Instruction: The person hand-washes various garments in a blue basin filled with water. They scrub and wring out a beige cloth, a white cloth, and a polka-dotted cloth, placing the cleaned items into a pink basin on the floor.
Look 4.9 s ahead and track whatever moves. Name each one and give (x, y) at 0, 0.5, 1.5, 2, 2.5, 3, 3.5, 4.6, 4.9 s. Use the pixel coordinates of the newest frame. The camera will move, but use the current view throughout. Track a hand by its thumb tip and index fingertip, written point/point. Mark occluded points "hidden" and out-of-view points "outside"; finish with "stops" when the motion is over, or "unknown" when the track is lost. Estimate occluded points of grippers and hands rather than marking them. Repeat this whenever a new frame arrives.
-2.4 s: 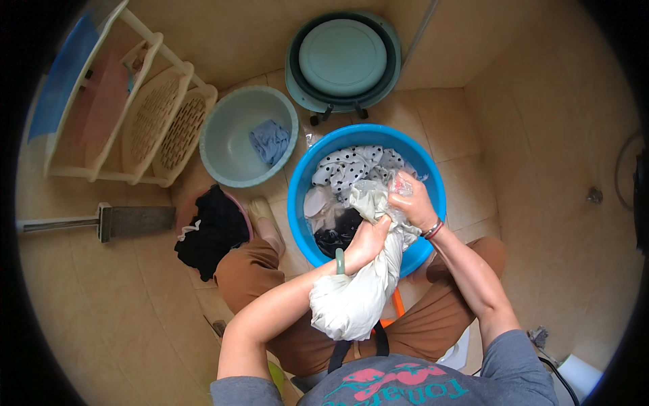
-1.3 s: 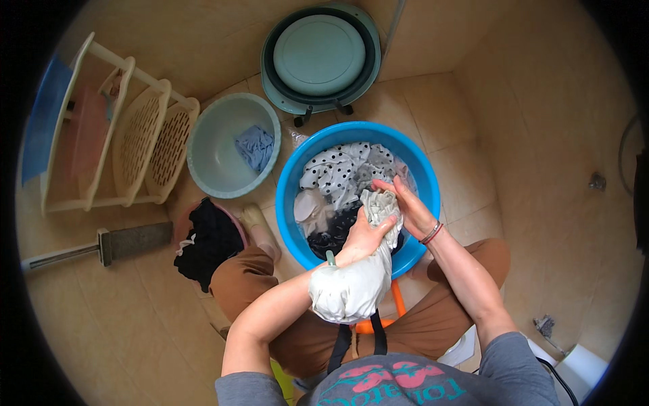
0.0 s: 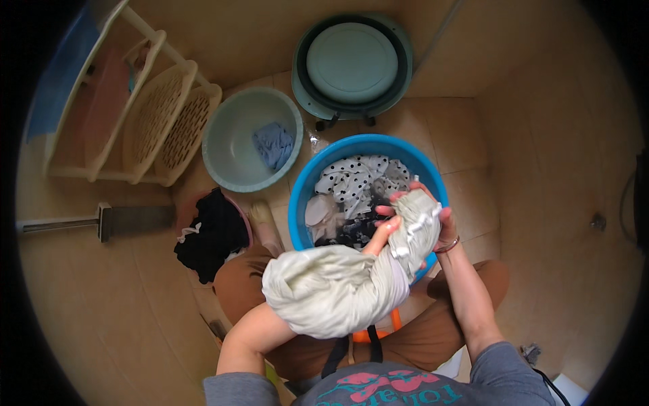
large beige cloth: (367, 282) (359, 301) (367, 307) (374, 257) (365, 234) (339, 168) (274, 169) (164, 224) (158, 205)
left hand: (416, 246)/(418, 237) (416, 255)/(411, 229) (409, 268)/(396, 245) (394, 208)/(364, 191) (366, 189)/(332, 166) (338, 191)/(323, 158) (251, 186)/(253, 156) (127, 234)/(143, 214) (134, 218)/(136, 208)
right hand: (455, 206)/(414, 190) (429, 223)/(415, 206) (389, 210)/(391, 229) (424, 184)/(401, 178) (377, 223)/(365, 206) (365, 160)/(351, 155) (314, 111)/(309, 109) (184, 198)/(177, 206) (178, 183)/(170, 198)

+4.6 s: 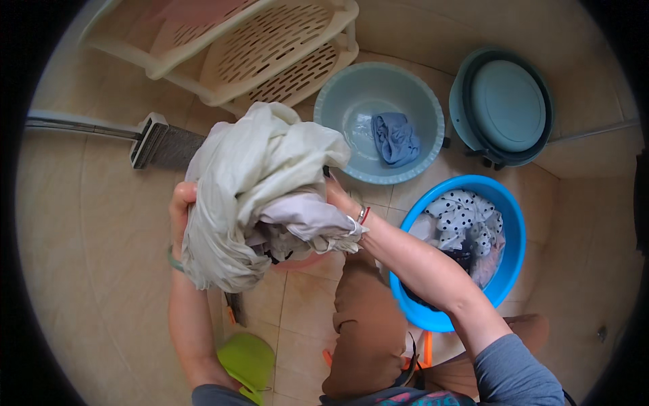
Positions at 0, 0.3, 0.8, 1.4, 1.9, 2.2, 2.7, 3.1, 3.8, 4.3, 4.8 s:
large beige cloth: (262, 188) (279, 159) (337, 163) (342, 153) (309, 197) (312, 191) (307, 186) (297, 181) (311, 186) (315, 196) (296, 178)
bundle of black clothes: (311, 220) (311, 220) (311, 220) (277, 209) (262, 225) (263, 224) (265, 226) (278, 220) (277, 223) (281, 225) (274, 223)
left hand: (196, 184)/(233, 160) (214, 160)/(216, 144) (275, 172)/(276, 154) (297, 219)/(309, 203) (270, 237)/(265, 234) (270, 234)/(270, 229) (259, 244)/(235, 226) (283, 222)/(258, 208) (267, 222)/(252, 196) (302, 167)/(294, 163) (261, 204)/(251, 188)
right hand: (305, 162)/(281, 165) (359, 157)/(299, 160) (354, 172)/(346, 151) (366, 160)/(353, 162) (326, 184)/(319, 189) (325, 193)/(328, 176) (312, 179)/(311, 162) (299, 174)/(297, 156) (354, 220)/(358, 209) (336, 203)/(337, 185) (321, 236)/(296, 230)

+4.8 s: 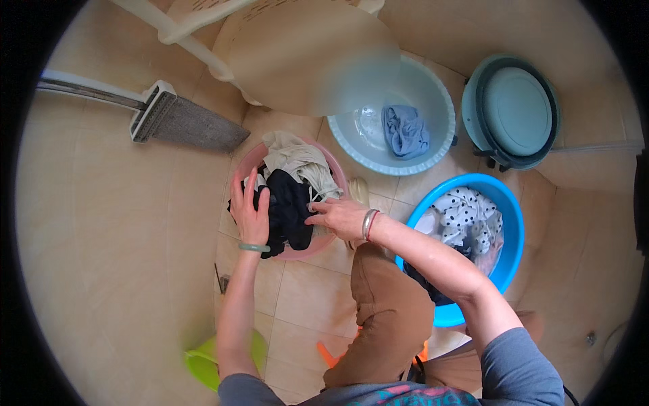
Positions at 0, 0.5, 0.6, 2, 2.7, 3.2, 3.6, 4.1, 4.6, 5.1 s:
large beige cloth: (302, 164) (318, 182) stops
bundle of black clothes: (278, 211) (291, 223) stops
small white garment: (428, 223) (428, 223) (428, 223) (468, 271) (460, 266) (458, 262) (459, 261) (482, 270) (493, 267) (506, 270)
left hand: (266, 191)/(255, 173) (338, 159)/(339, 147) (413, 179)/(411, 173) (456, 256)/(454, 266) (464, 263)/(460, 244) (461, 255)/(474, 255) (442, 255)/(446, 250) (437, 263)/(418, 256) (494, 264)/(488, 255) (450, 249)/(443, 243)
right hand: (328, 226)/(302, 218) (464, 172)/(454, 167) (483, 211)/(477, 210) (494, 270)/(487, 263) (484, 267)/(486, 258) (471, 277)/(436, 285) (487, 270)/(486, 259) (505, 269)/(500, 257) (512, 265)/(506, 257) (527, 268)/(519, 255)

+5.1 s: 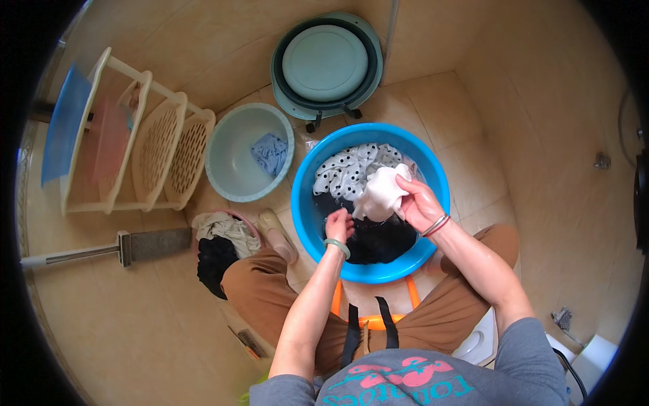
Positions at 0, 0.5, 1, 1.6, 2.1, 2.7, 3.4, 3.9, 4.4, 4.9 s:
small white garment: (382, 193) (398, 185) (382, 196) (365, 192) (381, 203) (375, 210) (358, 205) stops
left hand: (350, 210)/(346, 209) (359, 196)/(376, 192) (344, 192)/(349, 180) (400, 205)/(387, 178) (363, 198)/(373, 194) (353, 191)/(372, 185) (344, 199)/(366, 195) stops
right hand: (398, 176)/(386, 171) (425, 166)/(409, 159) (412, 173)/(406, 164) (390, 185)/(374, 184) (391, 183)/(380, 186) (384, 189)/(382, 191) (357, 205)/(362, 212) (355, 207)/(360, 213) (352, 211)/(359, 217) (352, 214)/(359, 220)

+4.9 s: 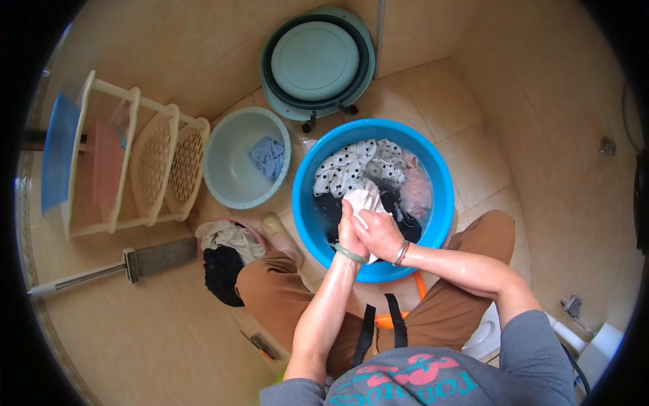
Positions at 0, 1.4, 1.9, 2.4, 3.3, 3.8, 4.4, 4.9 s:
small white garment: (363, 206) (382, 243) (386, 233) (388, 227) (370, 207) (367, 199) (391, 203) (369, 202)
left hand: (347, 201)/(369, 196) (356, 206)/(376, 201) (365, 209)/(381, 204) (374, 211)/(389, 208) (362, 207)/(378, 200) (328, 211)/(346, 195) (369, 197)/(385, 189) (356, 192)/(368, 192)
right hand: (355, 215)/(362, 221) (363, 199)/(371, 205) (368, 193)/(374, 200) (372, 186)/(379, 193) (365, 198)/(371, 203) (409, 167)/(397, 171) (400, 174)/(389, 168) (370, 212)/(373, 201)

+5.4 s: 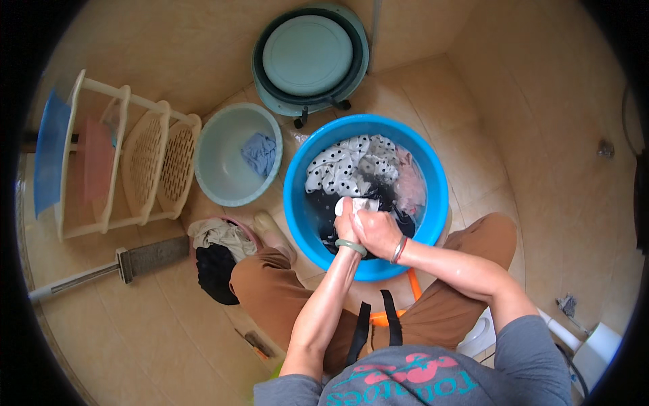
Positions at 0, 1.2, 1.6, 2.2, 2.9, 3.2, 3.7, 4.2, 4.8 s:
small white garment: (360, 208) (370, 194) (357, 212) (360, 204) (354, 203) (355, 211) (361, 209) (360, 214) (378, 230)
left hand: (344, 198)/(359, 205) (334, 199)/(338, 198) (325, 187)/(342, 199) (348, 202)/(361, 202) (323, 208)/(344, 207) (332, 198)/(352, 190) (335, 207)/(348, 196) (344, 195)/(359, 194) (359, 199)/(369, 200)
right hand: (351, 218)/(360, 223) (381, 172)/(366, 171) (355, 211)/(358, 199) (349, 211)/(355, 210) (375, 201)/(371, 188) (373, 222)/(371, 219) (387, 169)/(365, 179) (349, 248)/(340, 233) (360, 188)/(363, 192)

